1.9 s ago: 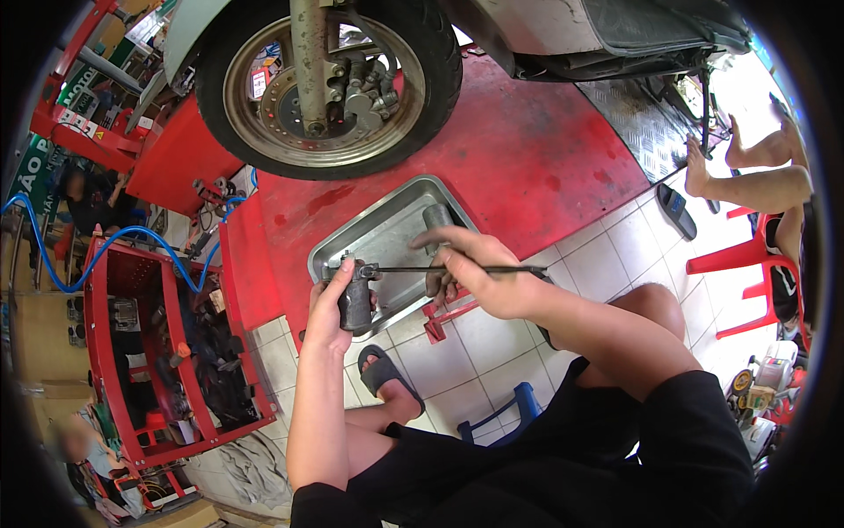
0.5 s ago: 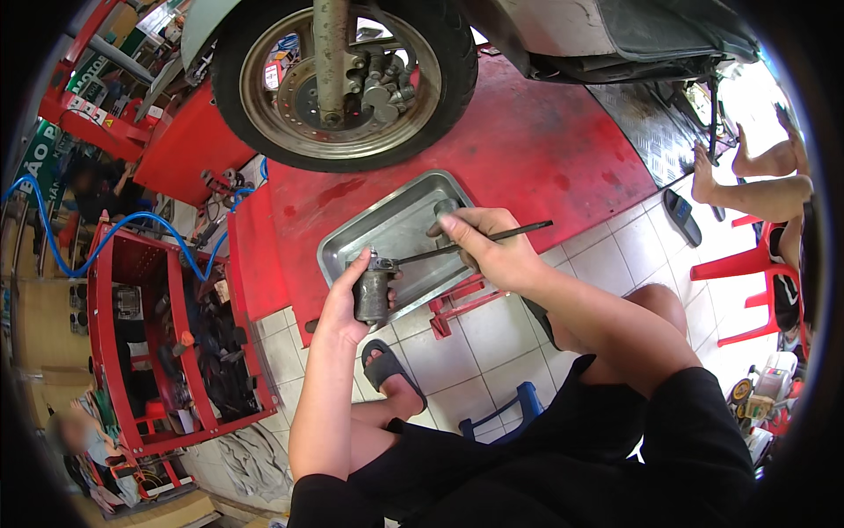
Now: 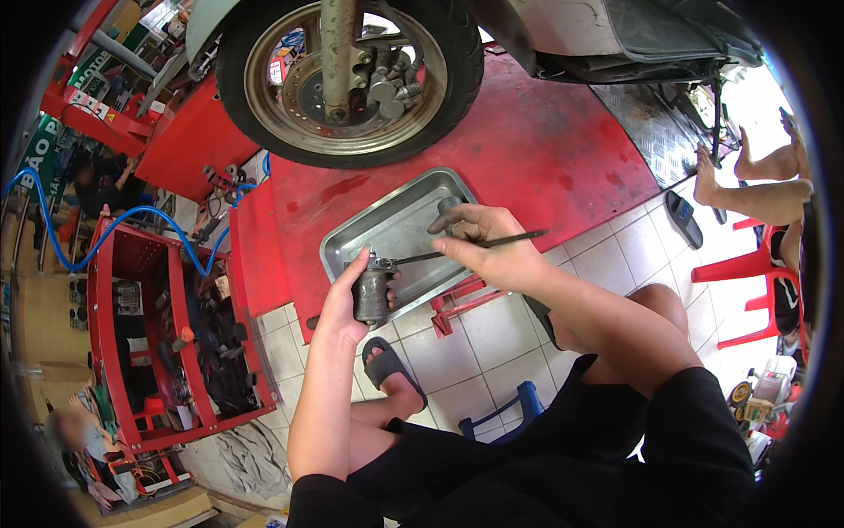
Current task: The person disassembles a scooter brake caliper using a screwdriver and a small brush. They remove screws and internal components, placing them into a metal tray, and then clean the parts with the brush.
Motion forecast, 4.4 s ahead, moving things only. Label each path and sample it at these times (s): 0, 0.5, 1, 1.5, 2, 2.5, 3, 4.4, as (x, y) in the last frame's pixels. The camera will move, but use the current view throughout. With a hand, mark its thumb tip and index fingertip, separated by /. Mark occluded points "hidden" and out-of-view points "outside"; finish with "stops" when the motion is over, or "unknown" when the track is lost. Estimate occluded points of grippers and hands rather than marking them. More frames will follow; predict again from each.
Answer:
long black screwdriver: (472, 247) (470, 256) (472, 250) (416, 295) (416, 277) (413, 280) (410, 272) (413, 285)
cylindrical metal motor housing: (372, 297) (370, 299) (370, 299) (357, 308) (342, 297) (356, 300) (347, 300) (359, 297)
metal motor end cap: (378, 265) (378, 266) (378, 266) (365, 277) (349, 285) (361, 288) (352, 288) (364, 285)
left hand: (359, 249)/(384, 262) (358, 250)/(383, 264) (357, 250)/(382, 263) (345, 262)/(368, 274) (373, 293)/(347, 291) (381, 300)/(345, 287) (373, 302)/(333, 291) (390, 300)/(346, 285)
right hand: (442, 247)/(441, 245) (439, 257)/(441, 255) (438, 252)/(441, 249) (420, 278)/(424, 273) (406, 263)/(410, 256) (410, 272)/(416, 275) (412, 269)/(417, 273) (414, 281)/(417, 280)

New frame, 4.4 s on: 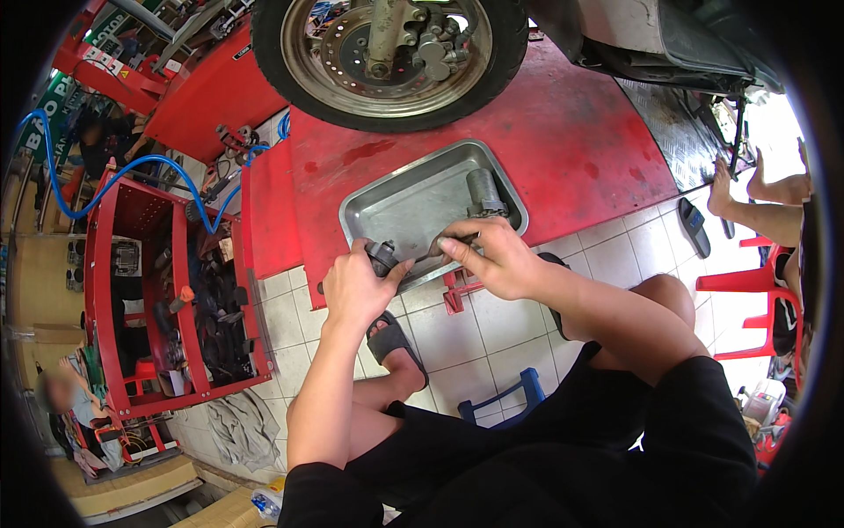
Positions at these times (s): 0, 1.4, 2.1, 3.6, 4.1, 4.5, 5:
long black screwdriver: (442, 251) (443, 242) (515, 167) (443, 224) (539, 123) (450, 198) (381, 211)
cylindrical metal motor housing: (378, 261) (375, 255) (371, 255) (435, 270) (325, 254) (312, 235) (276, 235)
metal motor end cap: (385, 249) (380, 245) (374, 219) (468, 254) (518, 155) (442, 237) (384, 234)
motor armature with shaft: hidden hidden hidden hidden (330, 230) (308, 208) (266, 213)
left hand: (411, 267)/(365, 249) (405, 258)/(361, 244) (343, 205)/(381, 217) (469, 309)/(437, 227) (369, 263)/(326, 227) (348, 231)/(287, 204) (300, 224)/(243, 216)
right hand: (445, 245)/(445, 246) (449, 232)/(446, 239) (553, 101)/(526, 124) (456, 291)/(462, 251) (519, 176)/(517, 146) (448, 253)/(449, 225) (394, 249)/(402, 214)

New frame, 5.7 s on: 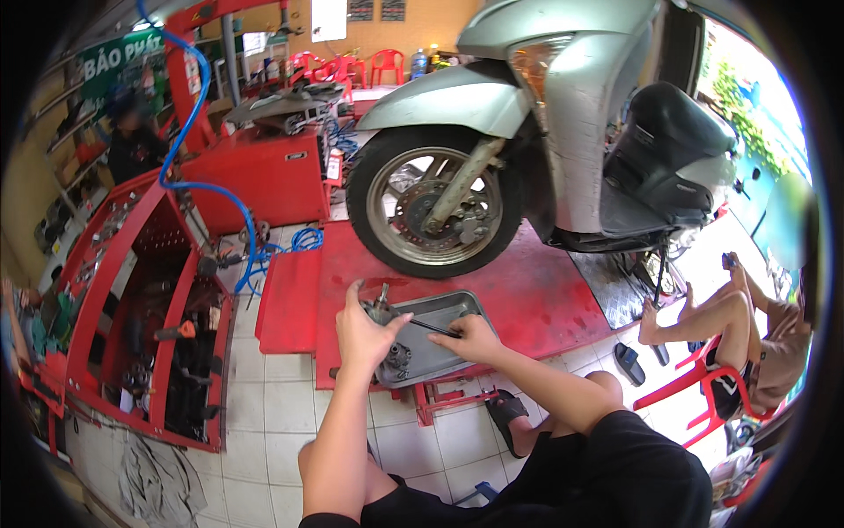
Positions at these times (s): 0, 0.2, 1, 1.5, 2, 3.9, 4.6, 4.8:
long black screwdriver: (430, 327) (470, 316) (443, 358) (451, 354) (491, 328) (399, 313) (488, 306) (511, 284)
cylindrical metal motor housing: (380, 315) (416, 335) (476, 366) (469, 373) (490, 365) (492, 421) (429, 373) (437, 361)
motor armature with shaft: (384, 296) (425, 322) hidden hidden (511, 344) (383, 330) (389, 323) (389, 323)
left hand: (404, 318)/(359, 282) (437, 348)/(406, 298) (477, 386)/(463, 325) (474, 390)/(462, 353) (485, 388)/(477, 379) (482, 437)/(482, 422) (433, 378)/(428, 368) (431, 353)/(427, 347)
right hand: (431, 340)/(454, 343) (456, 340)/(472, 348) (459, 366)/(469, 370) (463, 366)/(473, 368) (496, 349)/(503, 363) (396, 331)/(406, 333) (487, 332)/(486, 326) (509, 317)/(506, 314)

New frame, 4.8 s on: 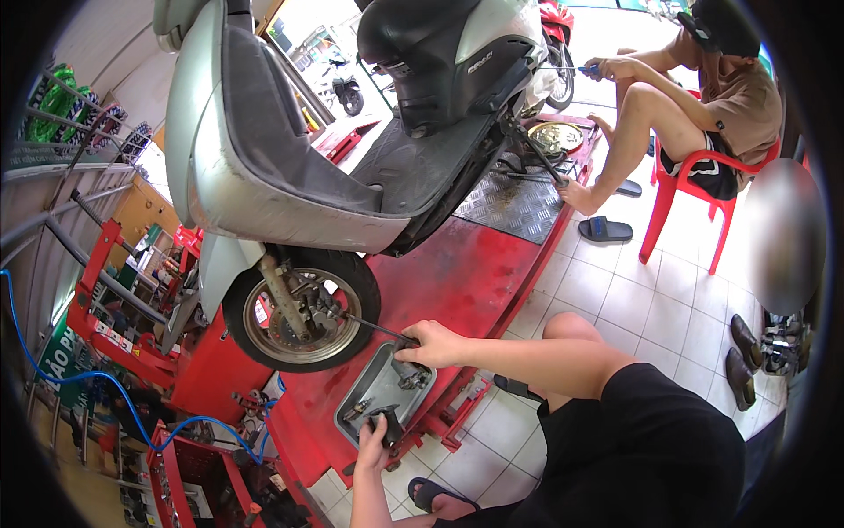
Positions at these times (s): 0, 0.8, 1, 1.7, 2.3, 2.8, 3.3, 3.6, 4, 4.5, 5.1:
long black screwdriver: (385, 331) (381, 337) (385, 337) (380, 339) (426, 365) (421, 366) (408, 373) (415, 379) (402, 387) (390, 394) (385, 427)
cylindrical metal motor housing: (388, 425) (383, 408) (379, 404) (383, 417) (367, 420) (367, 420) (367, 420) (367, 420) (367, 420) (367, 420) hidden
left hand: (385, 418)/(385, 411) (393, 404)/(370, 396) (389, 403)/(367, 394) (389, 422)/(372, 405) (422, 419)/(397, 398) (476, 463)/(461, 439) (452, 462)/(433, 443) (454, 462)/(437, 441) (459, 462)/(442, 444) (423, 435)/(411, 420) (337, 407)/(365, 388)
right hand: (402, 359)/(405, 352) (401, 358)/(404, 350) (400, 359)/(404, 353) (401, 351)/(404, 348) (412, 363)/(412, 370) (425, 383)/(432, 391) (415, 387)/(415, 395) (418, 386)/(418, 395) (409, 385)/(414, 398) (404, 415)/(418, 420) (397, 398)/(419, 424)

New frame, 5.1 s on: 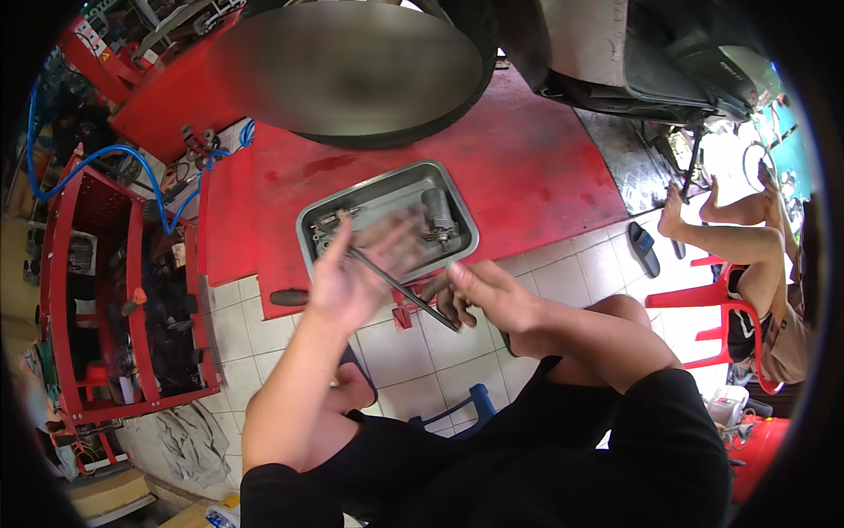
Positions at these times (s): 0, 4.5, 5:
long black screwdriver: (400, 286) (349, 248) (370, 254)
left hand: (344, 214)/(403, 211) (314, 201)/(371, 196) (336, 193)/(395, 189)

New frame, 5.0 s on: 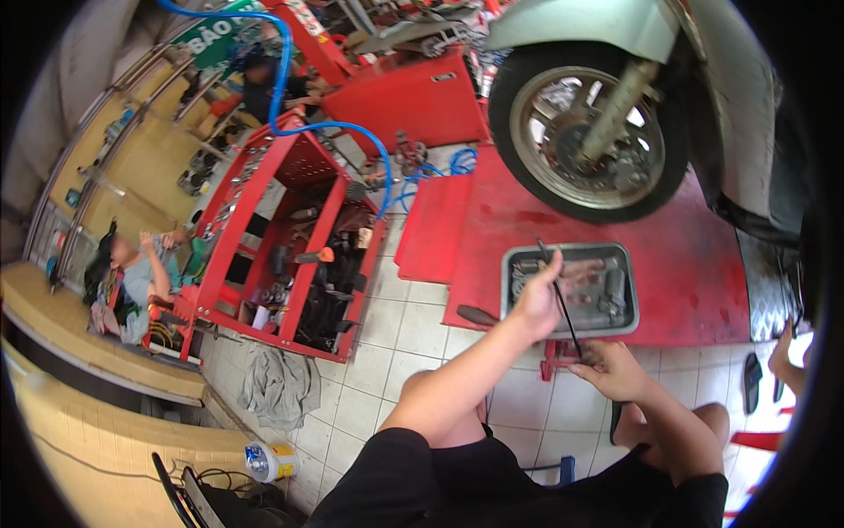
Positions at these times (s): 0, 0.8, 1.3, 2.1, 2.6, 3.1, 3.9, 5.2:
long black screwdriver: (562, 304) (608, 291) (703, 317) (705, 323) (609, 283) (589, 307) (559, 333) (556, 343)
left hand: (556, 248)/(596, 260) (452, 230)/(438, 223) (209, 242)/(189, 244) (221, 228)/(197, 226) (568, 362)/(554, 340) (566, 342)/(554, 323) (547, 346)/(554, 317) (557, 357)/(556, 343)
right hand: (575, 371)/(577, 348) (616, 343)/(613, 337) (688, 360)/(687, 353) (692, 356)/(690, 350) (617, 323)/(613, 319) (591, 356)/(587, 347) (558, 370)/(551, 361) (562, 389)/(567, 379)

